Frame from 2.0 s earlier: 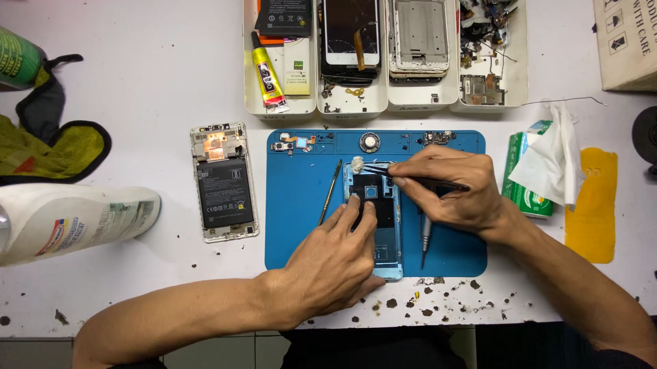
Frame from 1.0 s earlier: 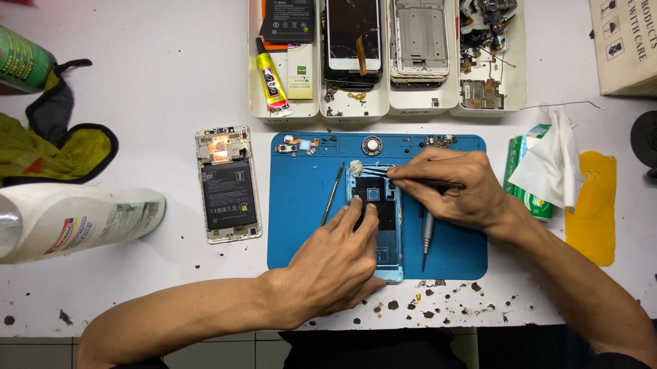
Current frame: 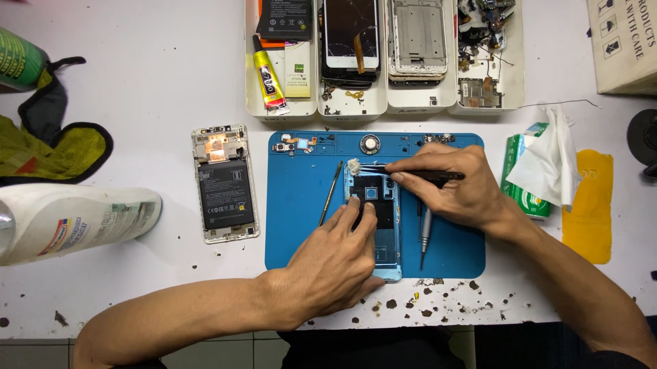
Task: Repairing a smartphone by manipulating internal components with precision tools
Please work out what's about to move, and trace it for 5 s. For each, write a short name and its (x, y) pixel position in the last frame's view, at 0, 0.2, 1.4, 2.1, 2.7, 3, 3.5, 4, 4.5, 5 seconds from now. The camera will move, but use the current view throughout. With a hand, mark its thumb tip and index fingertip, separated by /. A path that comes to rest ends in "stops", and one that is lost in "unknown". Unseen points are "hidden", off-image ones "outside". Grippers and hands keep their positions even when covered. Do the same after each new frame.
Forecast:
black tweezers: (413, 172) (407, 174) (411, 176) (403, 178) (402, 178) (402, 180) (401, 186) stops
right hand: (393, 178)/(387, 165) (389, 178)/(383, 162) (395, 181)/(390, 167) (387, 181)/(381, 167) (386, 183)/(380, 170) (387, 183)/(380, 169) (386, 189)/(378, 176) (384, 192)/(379, 179) (384, 188)/(378, 178) (385, 185)/(378, 175)

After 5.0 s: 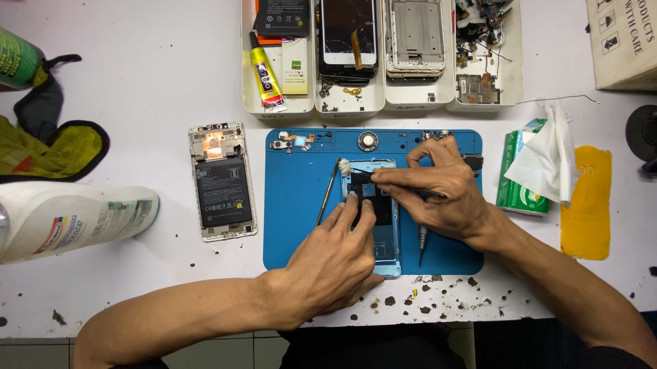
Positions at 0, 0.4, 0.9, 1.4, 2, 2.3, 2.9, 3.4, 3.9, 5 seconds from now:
right hand: (382, 182)/(375, 172) (380, 190)/(374, 178) (380, 186)/(374, 176) (391, 183)/(385, 168) (382, 178)/(377, 165) (391, 179)/(386, 163) (384, 184)/(378, 170) stops

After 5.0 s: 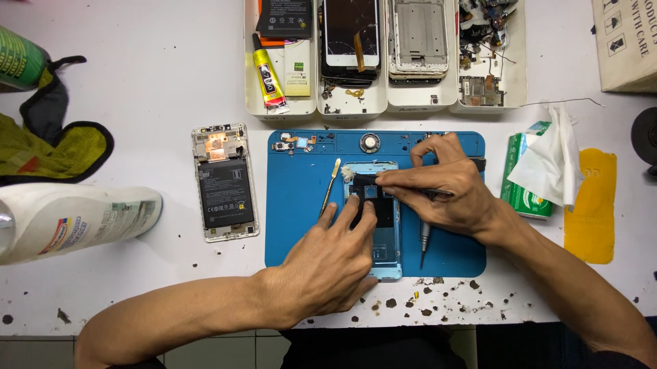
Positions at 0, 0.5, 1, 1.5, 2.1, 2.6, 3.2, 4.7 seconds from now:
left hand: (379, 283)/(365, 225) (385, 301)/(376, 248) (393, 279)/(389, 257) stops

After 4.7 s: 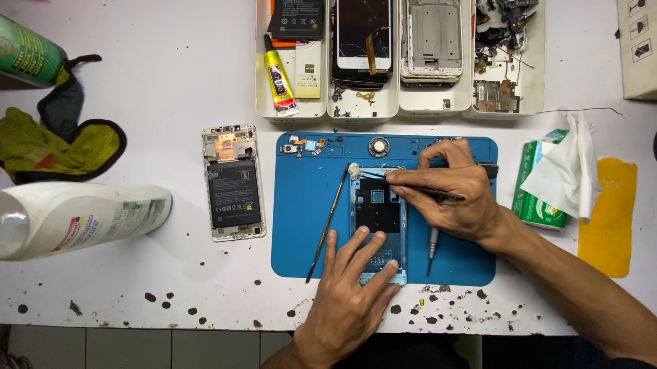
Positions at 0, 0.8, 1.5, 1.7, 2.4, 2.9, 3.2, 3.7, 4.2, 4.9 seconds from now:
black tweezers: (411, 184) (410, 185) (415, 183) (430, 179) (474, 151) (525, 170) (513, 175) (507, 175) (506, 179) (479, 187)
small white tissue wad: (354, 170) (353, 170) (358, 170) (368, 169) (392, 148) (436, 170) (428, 171) (427, 173) (424, 178) hidden
left hand: (399, 287)/(397, 267) (400, 286)/(397, 266) (400, 287)/(398, 266) (400, 286)/(397, 265) (395, 290)/(395, 265) (351, 237)/(352, 199) (378, 206)/(379, 175) (391, 162)/(392, 165) (386, 161)/(390, 163) (411, 192)/(426, 188)
right hand: (394, 186)/(390, 174) (393, 188)/(389, 176) (400, 189)/(396, 174) (412, 186)/(407, 171) (458, 152)/(451, 140) (512, 171)/(503, 165) (495, 174)/(486, 168) (490, 172)/(487, 165) (487, 178)/(483, 170) (465, 187)/(461, 177)

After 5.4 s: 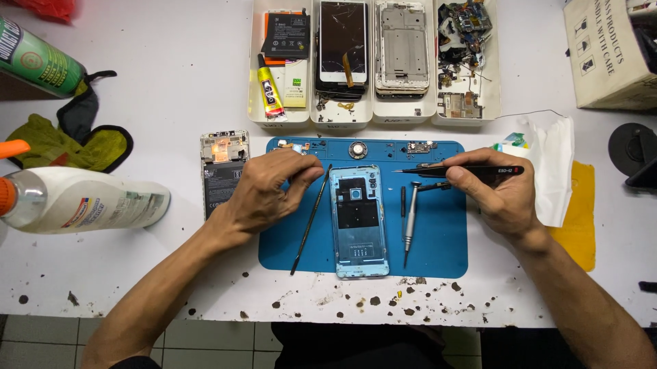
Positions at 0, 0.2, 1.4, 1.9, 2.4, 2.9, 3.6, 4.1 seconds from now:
black tweezers: (462, 170) (460, 170) (415, 187) (421, 191) (405, 207) (445, 182) (455, 175) (461, 173)
left hand: (320, 169)/(325, 171) (308, 173)/(306, 164) (305, 175)/(314, 171) (320, 190)/(329, 180) (345, 209)/(355, 202) (251, 111)/(255, 112) (243, 117)/(246, 110) (228, 124)/(236, 117)
right hand: (449, 168)/(447, 161) (450, 168)/(445, 162) (400, 184)/(393, 180) (404, 189)/(401, 181) (392, 209)/(387, 196) (429, 182)/(425, 171) (438, 176)/(435, 165) (445, 173)/(440, 163)

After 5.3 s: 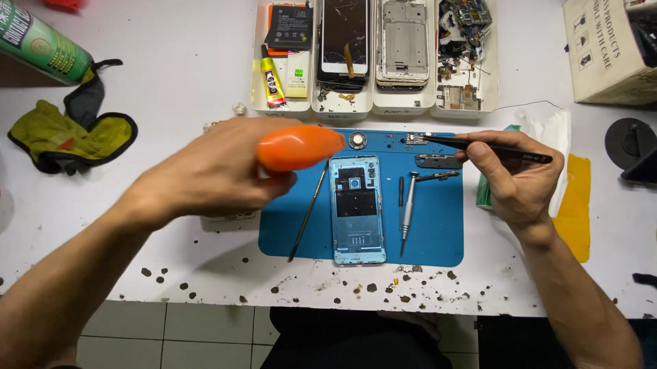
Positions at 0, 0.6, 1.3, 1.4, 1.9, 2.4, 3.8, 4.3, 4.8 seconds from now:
black tweezers: (489, 149) (493, 145) (492, 144) (493, 144) (498, 146) (484, 151) (479, 151) stops
white spray bottle with orange trigger: (246, 159) (252, 160) (250, 160) (253, 160) (109, 182) (65, 155) hidden hidden (73, 41)
left hand: (280, 176)/(281, 169) (327, 179)/(339, 164) (329, 173)/(332, 165) (328, 172)/(338, 164) (138, 160)/(130, 104) (8, 115)/outside unknown
right hand: (471, 143)/(466, 137) (475, 141)/(471, 133) (473, 141)/(471, 132) (474, 140)/(472, 133) (478, 141)/(471, 141) (464, 146)/(458, 145) (460, 149)/(456, 146) stops

